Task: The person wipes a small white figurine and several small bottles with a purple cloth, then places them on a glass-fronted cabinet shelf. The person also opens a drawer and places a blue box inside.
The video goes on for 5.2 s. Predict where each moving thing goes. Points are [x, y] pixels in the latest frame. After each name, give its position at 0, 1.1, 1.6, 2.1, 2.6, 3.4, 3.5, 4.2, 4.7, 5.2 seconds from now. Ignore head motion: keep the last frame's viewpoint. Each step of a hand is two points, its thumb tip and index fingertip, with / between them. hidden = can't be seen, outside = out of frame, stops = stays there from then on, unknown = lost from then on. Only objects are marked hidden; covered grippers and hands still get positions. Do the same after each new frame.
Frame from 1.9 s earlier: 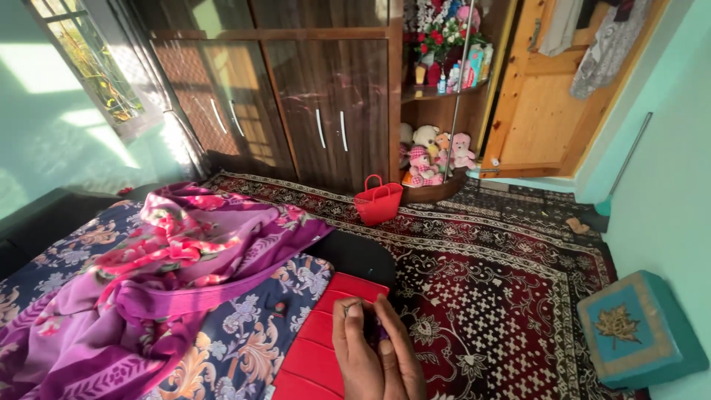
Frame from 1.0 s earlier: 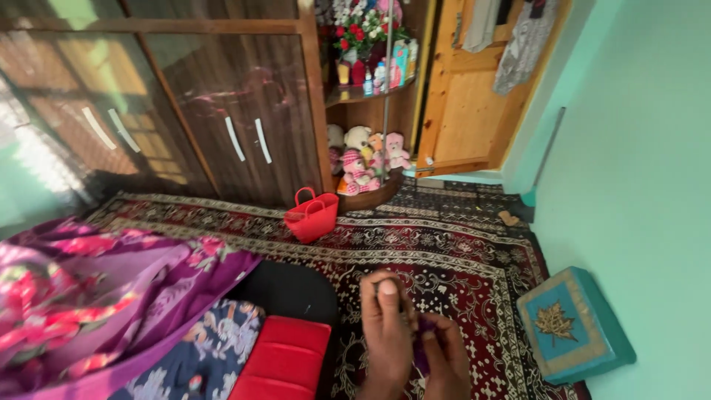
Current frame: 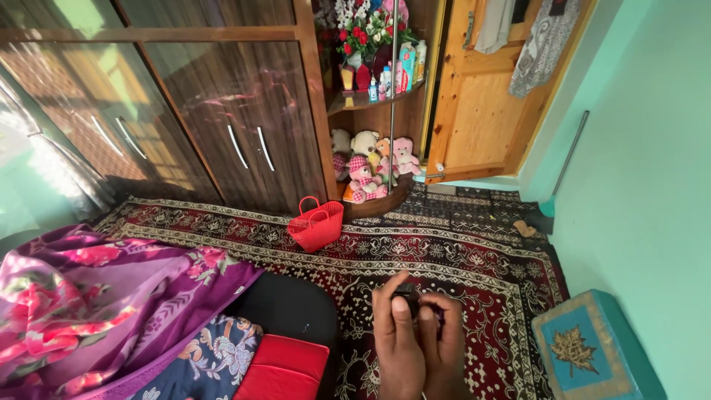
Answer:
small clear bottle with black cap: [410, 308] [404, 298] [397, 293] [398, 303] [405, 283] [415, 257] [418, 239] [442, 167] [429, 119] [395, 90]
purple cloth: [437, 319] hidden hidden [413, 310] [401, 301] [424, 290] [423, 271] [451, 197] [424, 149] [407, 116]
left hand: [398, 300]/[406, 277] [387, 288]/[407, 273] [404, 282]/[405, 270] [376, 278]/[406, 265] [388, 278]/[393, 247] [405, 249]/[417, 222] [417, 237]/[425, 217] [449, 160]/[451, 152] [437, 120]/[429, 115] [402, 93]/[397, 86]
right hand: [427, 310]/[419, 306] [428, 296]/[402, 281] [424, 300]/[399, 295] [428, 300]/[403, 282] [412, 299]/[400, 259] [424, 267]/[417, 264] [433, 238]/[418, 239] [455, 171]/[439, 180] [442, 125]/[436, 116] [407, 101]/[399, 105]

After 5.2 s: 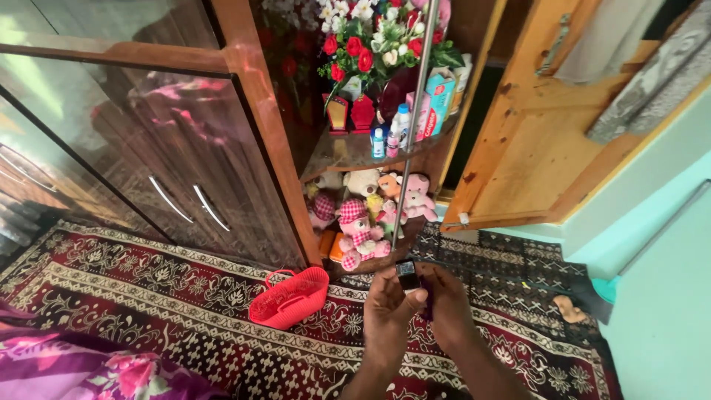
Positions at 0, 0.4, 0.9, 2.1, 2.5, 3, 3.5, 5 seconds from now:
small clear bottle with black cap: [409, 282] [355, 176] [346, 149] [355, 145] [354, 146] [356, 144] [356, 143] hidden
purple cloth: [428, 304] [401, 209] [391, 163] [373, 153] [375, 155] [374, 156] [373, 158] hidden
left hand: [425, 294]/[412, 272] [368, 180]/[352, 170] [357, 150]/[345, 143] [359, 152]/[349, 144] [358, 153]/[347, 144] [357, 152]/[350, 143] [353, 155]/[348, 140] outside
right hand: [428, 268]/[412, 271] [402, 190]/[392, 195] [390, 144]/[381, 151] [375, 138]/[367, 143] [376, 141]/[368, 146] [375, 142]/[367, 147] [374, 144]/[365, 149] outside

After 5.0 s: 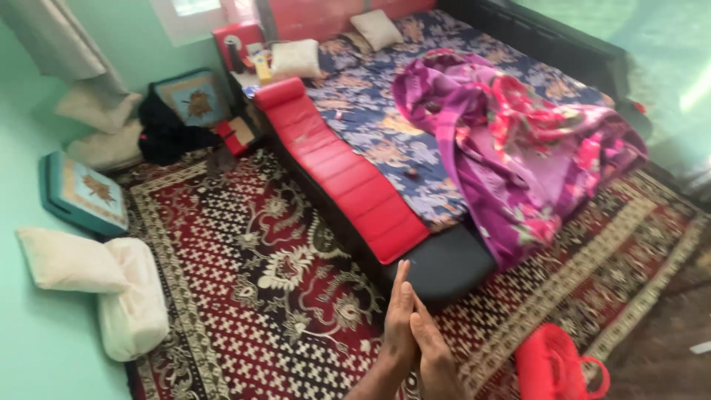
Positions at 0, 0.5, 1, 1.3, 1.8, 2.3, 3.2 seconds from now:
purple cloth: hidden [304, 217] [288, 129] [280, 93] [286, 79] [325, 99] hidden
small slim red bottle: [339, 114] [339, 114] [339, 114] [339, 114] [339, 114] [339, 114] [295, 89]
left hand: [404, 280]/[407, 258] [287, 200]/[298, 197] [276, 122]/[285, 129] [272, 88]/[277, 91] [283, 62]/[286, 67] [305, 77]/[308, 81] [302, 95]/[305, 98]
right hand: [417, 306]/[407, 283] [303, 217]/[298, 209] [288, 120]/[282, 119] [276, 88]/[274, 90] [296, 69]/[288, 76] [331, 92]/[330, 98] [295, 83]/[299, 84]

